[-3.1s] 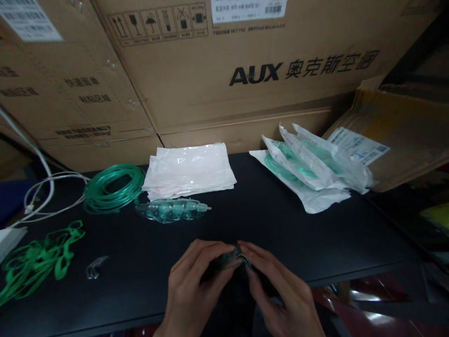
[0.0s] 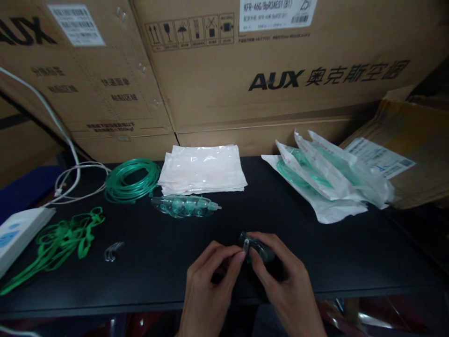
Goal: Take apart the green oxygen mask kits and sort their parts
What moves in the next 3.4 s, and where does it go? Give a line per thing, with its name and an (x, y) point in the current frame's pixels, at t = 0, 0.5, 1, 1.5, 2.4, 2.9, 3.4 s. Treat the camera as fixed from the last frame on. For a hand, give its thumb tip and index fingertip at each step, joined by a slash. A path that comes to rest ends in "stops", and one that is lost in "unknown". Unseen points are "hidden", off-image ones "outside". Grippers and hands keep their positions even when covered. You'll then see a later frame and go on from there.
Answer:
clear green oxygen mask: (257, 248) (257, 250) (257, 254) (252, 263) (248, 266) (251, 253) (250, 255)
metal nose clip: (246, 245) (247, 245) (246, 250) (242, 265) (225, 265) (170, 263) (130, 251)
left hand: (239, 256)/(245, 253) (243, 254)/(247, 257) (242, 259)/(246, 260) (238, 274)/(246, 252) (229, 274)/(233, 257) (175, 269)/(177, 260) (134, 262)/(126, 233)
right hand: (253, 249)/(246, 241) (254, 249)/(244, 240) (251, 249)/(242, 242) (248, 262)/(242, 244) (245, 277)/(239, 254) (250, 260)/(247, 243) (247, 263)/(246, 245)

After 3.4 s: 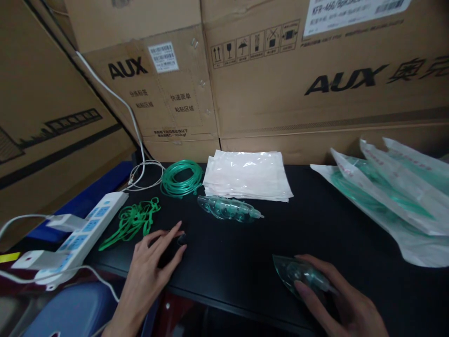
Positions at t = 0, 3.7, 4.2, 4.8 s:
white and clear plastic pouch: (424, 168) outside hidden (270, 149)
coiled green oxygen tube: hidden hidden (411, 126) (274, 147)
right hand: (297, 284)/(294, 262) outside outside (362, 160)/(346, 159)

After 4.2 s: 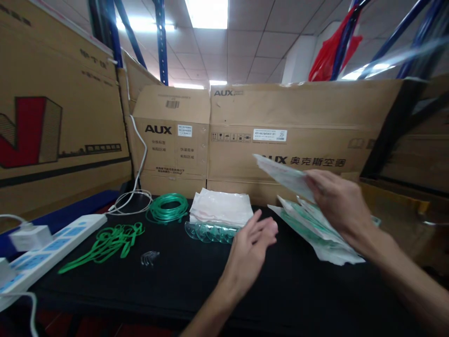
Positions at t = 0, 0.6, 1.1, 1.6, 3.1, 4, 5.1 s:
white and clear plastic pouch: (291, 178) (241, 182) (245, 183) (248, 190) (238, 205) (229, 207) (225, 207)
coiled green oxygen tube: (289, 176) (244, 183) (250, 187) (256, 197) (303, 201) (297, 197) (275, 288)
clear green oxygen mask: hidden (243, 176) (250, 178) (254, 188) (296, 194) (293, 189) (253, 276)
left hand: (270, 228)/(269, 219) (244, 192)/(240, 184) (248, 197)/(245, 194) (249, 206)/(246, 203) (245, 196)/(241, 199) (223, 203)/(220, 198) (257, 284)/(259, 259)
right hand: (308, 183)/(301, 179) (284, 194)/(280, 195) (270, 199)/(269, 199) (262, 204)/(262, 203) (313, 192)/(312, 192) (305, 189)/(304, 189) (276, 271)/(266, 259)

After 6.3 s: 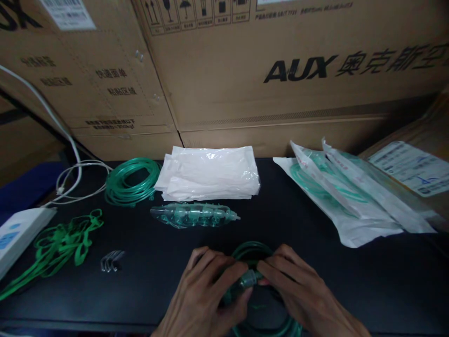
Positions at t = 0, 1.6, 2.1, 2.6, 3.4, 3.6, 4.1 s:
coiled green oxygen tube: (263, 292) hidden (293, 299) (295, 281) (272, 255) (199, 215) (118, 179)
clear green oxygen mask: (239, 284) (199, 296) (214, 297) (216, 305) stops
left hand: (241, 277)/(249, 271) (209, 296)/(223, 273) (229, 290)/(227, 247) (256, 243)/(268, 225) (225, 226)/(227, 242) (160, 194)/(172, 210) (102, 176)/(98, 179)

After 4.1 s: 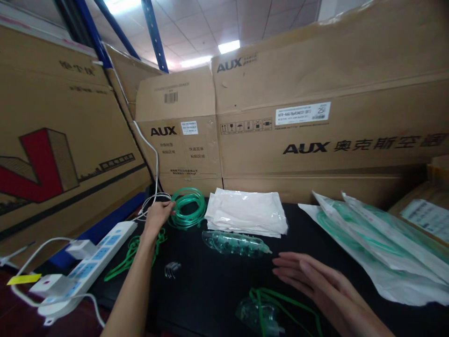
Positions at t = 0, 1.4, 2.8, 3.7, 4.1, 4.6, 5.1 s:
clear green oxygen mask: (257, 315) (270, 297) (288, 302) (276, 297) (273, 295) (281, 292) (289, 286)
green elastic strap: (284, 304) (281, 281) (273, 289) (276, 283) (268, 278) (285, 293) (280, 298)
left hand: (177, 203)/(173, 204) (269, 305)/(273, 293) (270, 296)/(274, 297) (271, 301)/(278, 305) (266, 304)/(275, 314) (274, 297)/(275, 314) (280, 322)/outside
right hand: (310, 263)/(284, 257) (277, 319)/(273, 285) (287, 319)/(282, 287) (287, 314)/(277, 298) (290, 311)/(282, 304) (297, 314)/(282, 299) (303, 299)/(294, 286)

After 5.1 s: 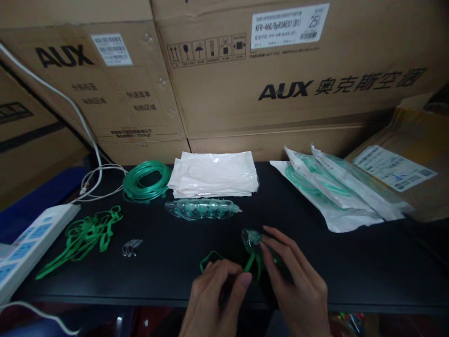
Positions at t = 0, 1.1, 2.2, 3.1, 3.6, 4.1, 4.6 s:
clear green oxygen mask: (254, 243) (263, 259) (258, 265) (267, 248) (262, 243) (255, 255) (273, 257)
green elastic strap: (242, 265) (227, 259) (217, 260) (28, 221) (73, 242) hidden hidden
left hand: (244, 277)/(245, 291) (251, 271)/(249, 286) (251, 270)/(255, 284) (61, 212)/(59, 230) (149, 236)/(150, 228) (254, 244)/(258, 250) (256, 262)/(258, 249)
right hand: (266, 251)/(259, 242) (261, 273)/(258, 246) (255, 274)/(255, 251) (264, 258)/(268, 239) (262, 256)/(265, 234) (269, 287)/(274, 244) (273, 261)/(273, 239)

